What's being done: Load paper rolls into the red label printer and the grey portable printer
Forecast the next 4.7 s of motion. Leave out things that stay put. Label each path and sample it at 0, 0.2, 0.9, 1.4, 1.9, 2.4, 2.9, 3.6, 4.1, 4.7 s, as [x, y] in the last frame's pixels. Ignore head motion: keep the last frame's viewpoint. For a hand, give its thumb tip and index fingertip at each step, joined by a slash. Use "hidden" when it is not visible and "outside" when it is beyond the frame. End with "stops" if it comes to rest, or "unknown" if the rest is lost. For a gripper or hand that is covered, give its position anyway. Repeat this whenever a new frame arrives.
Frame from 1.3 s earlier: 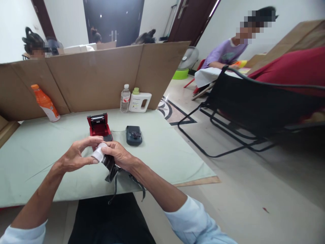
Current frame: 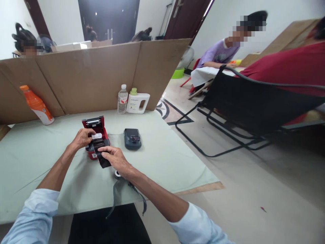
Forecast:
red and black label printer: [96, 136] [96, 136] [97, 141] [97, 142] [97, 142] [97, 143] [87, 143] [65, 150] stops
grey portable printer: [133, 139] [133, 139] [133, 139] [133, 139] [133, 139] [133, 139] [133, 139] [133, 139] [132, 137] [114, 138]
left hand: [90, 139]/[97, 135] [88, 138]/[94, 135] [87, 139]/[88, 130] [90, 154]/[90, 139] [90, 153]/[89, 139] [90, 154]/[89, 140] [83, 156]/[80, 140] [54, 163]/[53, 146] [116, 148]/[117, 137] [111, 149]/[110, 138]
right hand: [98, 154]/[98, 151] [97, 155]/[97, 152] [95, 162]/[93, 159] [103, 160]/[103, 164] [107, 151]/[103, 138] [107, 152]/[103, 137] [97, 154]/[93, 143] [83, 153]/[80, 141] [139, 136]/[140, 136] [120, 137]/[120, 143]

